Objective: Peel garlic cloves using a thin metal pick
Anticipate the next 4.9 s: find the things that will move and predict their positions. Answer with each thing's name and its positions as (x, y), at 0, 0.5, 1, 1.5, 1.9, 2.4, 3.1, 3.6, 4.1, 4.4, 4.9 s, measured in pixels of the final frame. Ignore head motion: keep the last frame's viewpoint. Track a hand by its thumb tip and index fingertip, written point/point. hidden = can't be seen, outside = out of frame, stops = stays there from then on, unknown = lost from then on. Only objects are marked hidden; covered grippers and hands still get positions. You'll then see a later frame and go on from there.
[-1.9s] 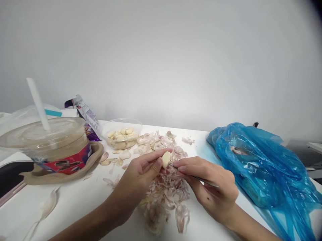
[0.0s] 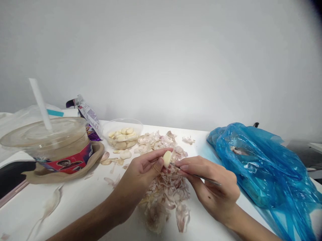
left hand: (166, 158)/(172, 149) (165, 157)/(169, 148) (167, 156)/(170, 147) (169, 157)/(171, 148) (166, 160)/(168, 149) (168, 158)/(170, 147) (167, 157)/(170, 147) (169, 159)/(172, 150) (166, 157)/(169, 147) (163, 154)/(166, 145) (167, 156)/(168, 148)
right hand: (187, 174)/(183, 173) (187, 177)/(182, 176) (182, 176)/(182, 173) (186, 176)/(182, 175) (183, 172)/(182, 167) (183, 172)/(181, 166) (181, 173)/(178, 169) (186, 173)/(181, 175) (184, 178)/(178, 180) (184, 179)/(178, 181) (184, 172)/(182, 170)

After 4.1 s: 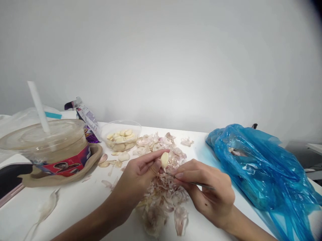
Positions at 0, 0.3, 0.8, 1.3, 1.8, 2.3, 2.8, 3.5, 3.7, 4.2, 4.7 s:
thin metal tweezer-like pick: (191, 182) (189, 181) (191, 174) (190, 175) (190, 177) (191, 176) (193, 173) (191, 174) (192, 172) (190, 173) (192, 172)
left hand: (164, 159)/(167, 149) (161, 157)/(164, 147) (165, 158)/(166, 150) (164, 160)/(166, 151) (164, 161)/(166, 153) (164, 160)/(165, 152) (167, 164)/(167, 155) (166, 165)/(167, 155) (166, 166)/(167, 156) (165, 166)/(166, 156) (167, 163)/(166, 153)
right hand: (182, 180)/(176, 183) (182, 181)/(176, 183) (182, 175)/(179, 172) (179, 175)/(177, 174) (185, 175)/(176, 177) (181, 176)/(178, 174) (180, 175)/(178, 170) (180, 176)/(177, 172) (181, 175)/(178, 169) (180, 176)/(176, 172) (182, 174)/(180, 169)

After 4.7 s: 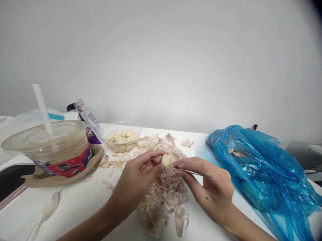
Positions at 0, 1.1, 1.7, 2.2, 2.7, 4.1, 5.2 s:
pale yellow garlic clove: (166, 161) (166, 162) (166, 162) (166, 163) (167, 163) (169, 166) (171, 168)
left hand: (168, 164)/(167, 154) (170, 164)/(168, 155) (170, 163)/(168, 154) (170, 165)/(169, 156) (171, 166)/(170, 156) (173, 169)/(171, 161) (176, 172)/(174, 165)

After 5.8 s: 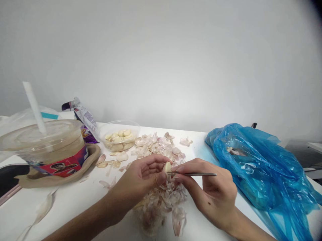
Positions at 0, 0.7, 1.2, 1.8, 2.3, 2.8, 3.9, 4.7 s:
thin metal tweezer-like pick: (193, 174) (193, 175) (192, 176) (192, 176) (192, 176) (192, 176) (191, 178) (192, 181)
left hand: (173, 171)/(171, 164) (173, 174)/(172, 166) (173, 174)/(173, 166) (173, 174)/(172, 166) (174, 174)/(173, 167) (173, 174)/(172, 165) (172, 176)/(174, 166) (174, 179)/(177, 167)
right hand: (180, 178)/(177, 175) (180, 180)/(177, 176) (179, 180)/(176, 177) (179, 179)/(175, 177) (178, 180)/(176, 177) (177, 180)/(176, 177) (179, 183)/(177, 182) (179, 184)/(175, 181)

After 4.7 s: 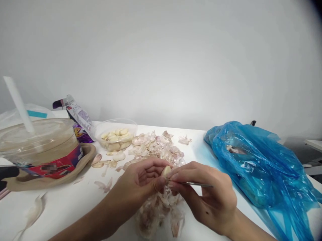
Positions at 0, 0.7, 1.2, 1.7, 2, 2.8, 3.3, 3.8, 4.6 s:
pale yellow garlic clove: (166, 172) (164, 175) (162, 176) (162, 175) (161, 173) (160, 170) (160, 170) (160, 170) (163, 170)
thin metal tweezer-like pick: (190, 183) (217, 185) (210, 191) (203, 188) (199, 188) (200, 188) (196, 186) (195, 187) (202, 194)
left hand: (172, 180)/(175, 167) (169, 182)/(169, 168) (167, 187)/(165, 169) (168, 184)/(165, 167) (165, 180)/(164, 164) (164, 175)/(163, 161) (164, 175)/(162, 161) (164, 174)/(162, 161) (167, 175)/(164, 162)
right hand: (176, 186)/(172, 184) (193, 183)/(201, 174) (187, 191)/(190, 183) (181, 191)/(183, 182) (179, 190)/(179, 187) (181, 188)/(182, 184) (178, 187)/(177, 185) (178, 189)/(177, 189) (184, 190)/(179, 190)

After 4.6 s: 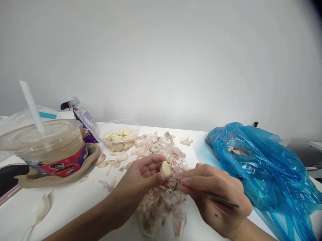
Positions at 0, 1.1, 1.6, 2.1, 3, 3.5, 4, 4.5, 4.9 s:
pale yellow garlic clove: (166, 169) (163, 169) (163, 168) (162, 164) (159, 156) (160, 162) stops
thin metal tweezer-like pick: (203, 191) (199, 187) (198, 188) (201, 184) (204, 149) (185, 158) (187, 169) (186, 172) (185, 174)
left hand: (169, 174)/(167, 162) (166, 173)/(166, 162) (167, 171)/(167, 159) (166, 167)/(165, 156) (161, 157)/(162, 146) (166, 168)/(163, 157) (158, 166)/(163, 156) (159, 169)/(165, 159) (159, 168)/(165, 161)
right hand: (186, 188)/(181, 188) (181, 186)/(180, 183) (183, 185)/(179, 187) (183, 184)/(185, 178) (195, 151)/(192, 145) (179, 162)/(174, 155) (181, 172)/(173, 166) (182, 176)/(173, 169) (184, 175)/(172, 172)

